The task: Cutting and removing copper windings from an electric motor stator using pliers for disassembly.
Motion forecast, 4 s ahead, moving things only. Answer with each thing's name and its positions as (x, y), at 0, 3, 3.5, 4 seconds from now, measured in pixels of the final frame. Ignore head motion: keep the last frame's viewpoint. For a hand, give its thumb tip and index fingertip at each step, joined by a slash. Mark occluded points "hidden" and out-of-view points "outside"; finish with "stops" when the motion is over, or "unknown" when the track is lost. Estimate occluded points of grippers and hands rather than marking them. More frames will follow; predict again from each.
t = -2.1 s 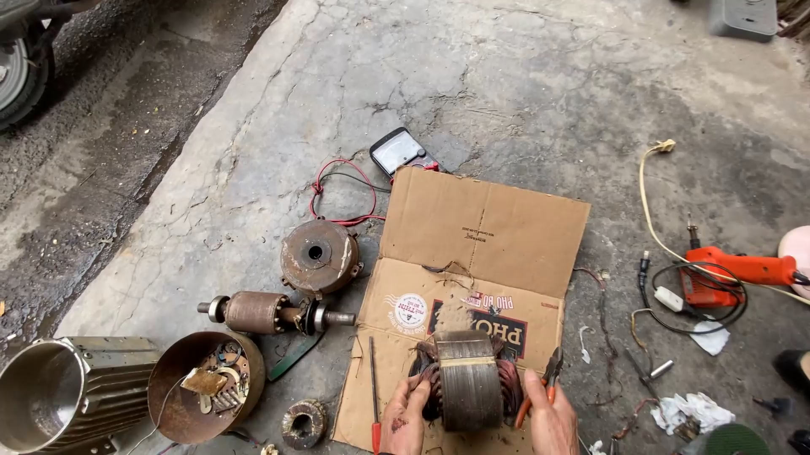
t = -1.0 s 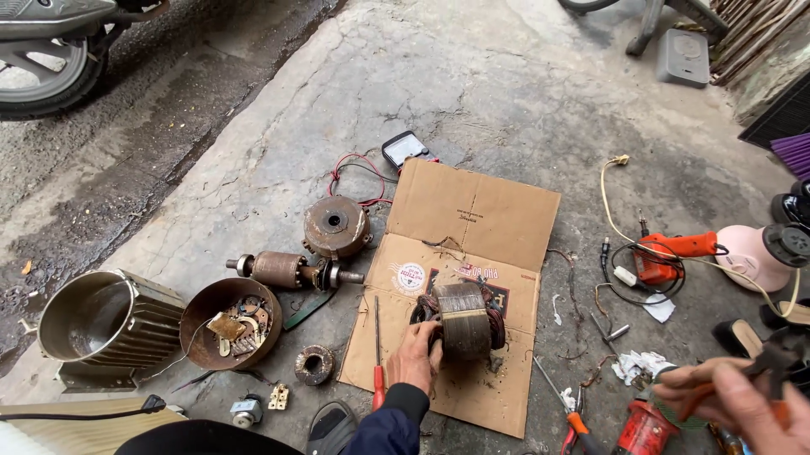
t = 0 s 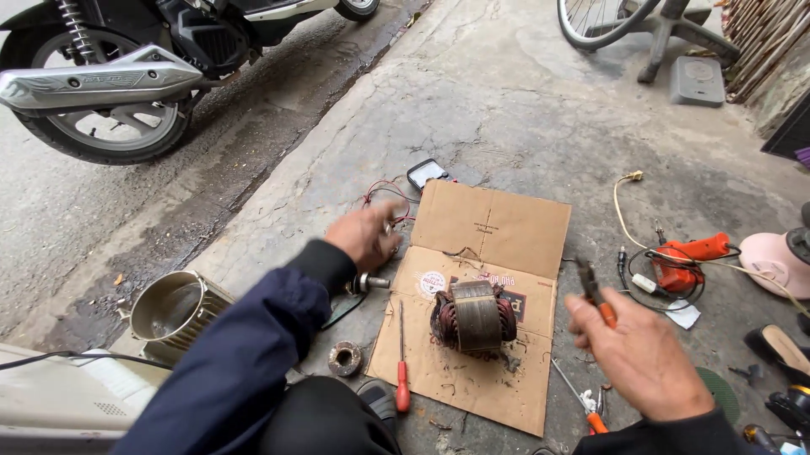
orange-handled cutting pliers: (596, 297) (444, 336) (439, 327) (436, 324)
right hand: (576, 306)/(576, 331) (444, 334)/(436, 355) (439, 321)/(431, 341) (438, 319)/(430, 338)

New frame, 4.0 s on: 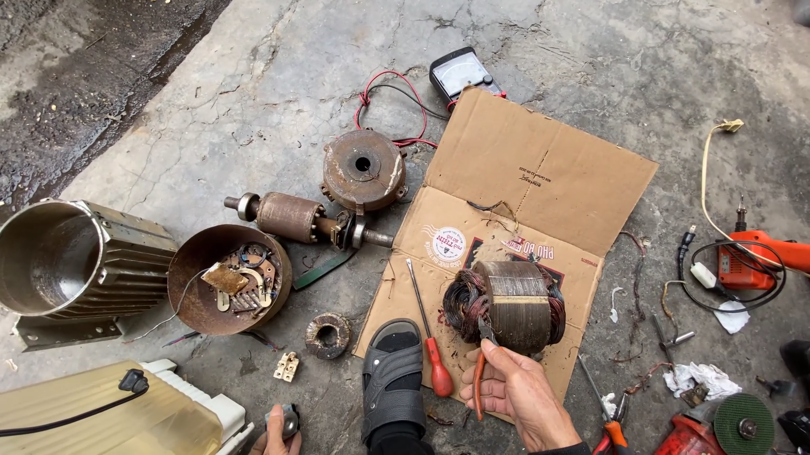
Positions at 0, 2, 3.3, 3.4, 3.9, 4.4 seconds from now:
motor stator with copper windings: (510, 306) (510, 306) (502, 329) (504, 335) (512, 364) (513, 346)
orange-handled cutting pliers: (485, 348) (566, 356) (614, 354) (607, 353) (594, 358) (600, 356)
small round metal electrical component: (286, 421) (281, 405) hidden hidden hidden hidden
left hand: (277, 411)/(286, 423) (381, 379)/(385, 370) (456, 317)/(467, 319) (456, 330)/(467, 323) (465, 377)/(475, 363) (482, 349)/(481, 334)
right hand: (491, 343)/(473, 363) (577, 355)/(553, 351) (596, 349)/(592, 347) (594, 348)/(585, 346) (591, 349)/(578, 351) (610, 342)/(592, 348)

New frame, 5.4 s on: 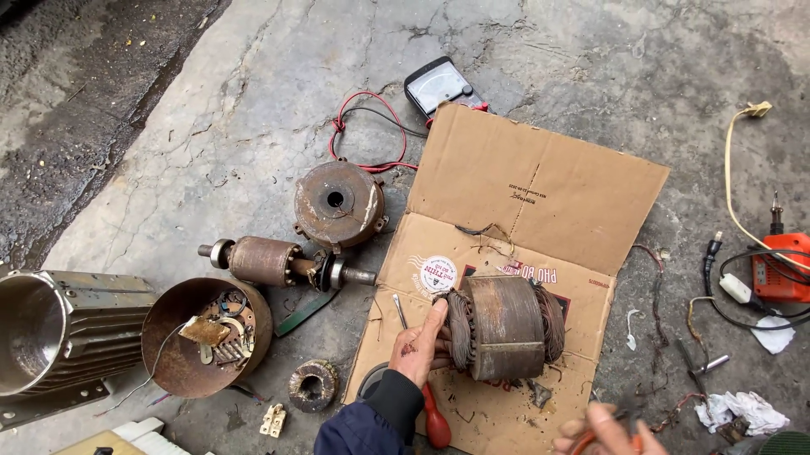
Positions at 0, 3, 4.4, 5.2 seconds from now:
motor stator with copper windings: (501, 327) (504, 357) stops
orange-handled cutting pliers: (605, 430) (504, 421) (459, 380) (595, 416)
left hand: (441, 305)/(453, 341) (454, 330)/(454, 328) (463, 340)/(465, 341) (419, 348)/(421, 348)
right hand: (599, 417)/(591, 410) (497, 434)/(479, 430) (474, 379)/(451, 400) (594, 425)/(576, 423)

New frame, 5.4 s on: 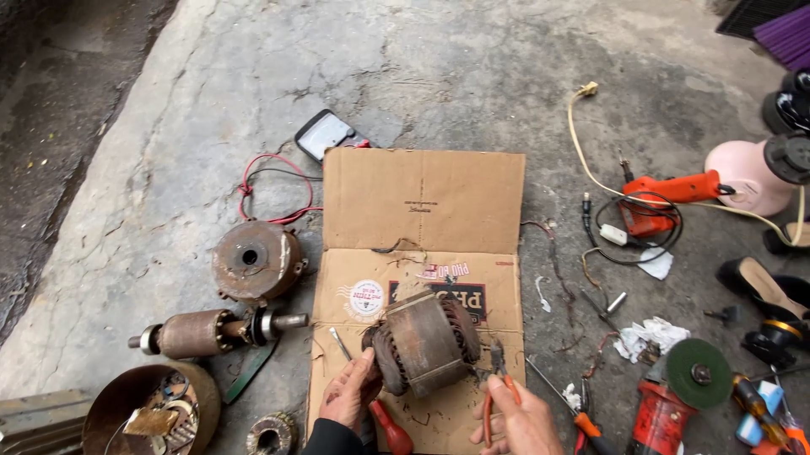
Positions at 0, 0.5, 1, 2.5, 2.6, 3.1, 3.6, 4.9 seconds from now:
motor stator with copper windings: (424, 344) (421, 346) (422, 350) (442, 388) stops
orange-handled cutting pliers: (497, 375) (503, 342) (489, 337) (506, 337) (506, 337) (497, 335) (487, 339) (490, 335)
left hand: (365, 358)/(378, 360) (357, 361)/(367, 362) (358, 370)/(370, 361) (394, 441)/(400, 425) (393, 441)/(399, 425) (389, 444)/(396, 426) (390, 444)/(396, 431) (393, 445)/(397, 434)
right hand: (497, 381)/(486, 391) (475, 363)/(483, 350) (469, 358)/(483, 361) (485, 365)/(495, 360) (484, 365)/(496, 363) (479, 360)/(491, 361) (481, 358)/(492, 358) (486, 366)/(492, 354)

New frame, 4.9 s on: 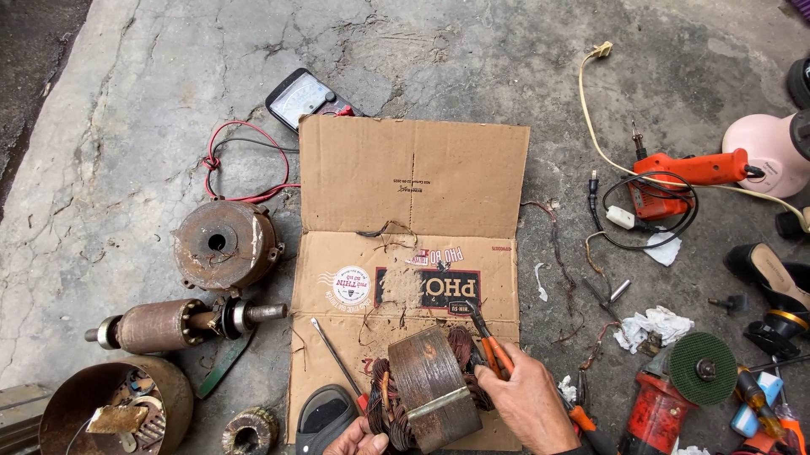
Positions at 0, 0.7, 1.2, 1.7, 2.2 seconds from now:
motor stator with copper windings: (432, 389) (436, 387) (437, 385) (434, 364) hidden
orange-handled cutting pliers: (487, 337) (489, 335) (513, 332) (494, 325) (578, 239)
right hand: (483, 373)/(489, 356) (480, 359)/(486, 357) (498, 356)/(496, 361) (485, 348)/(494, 341) (557, 257)/(567, 245)

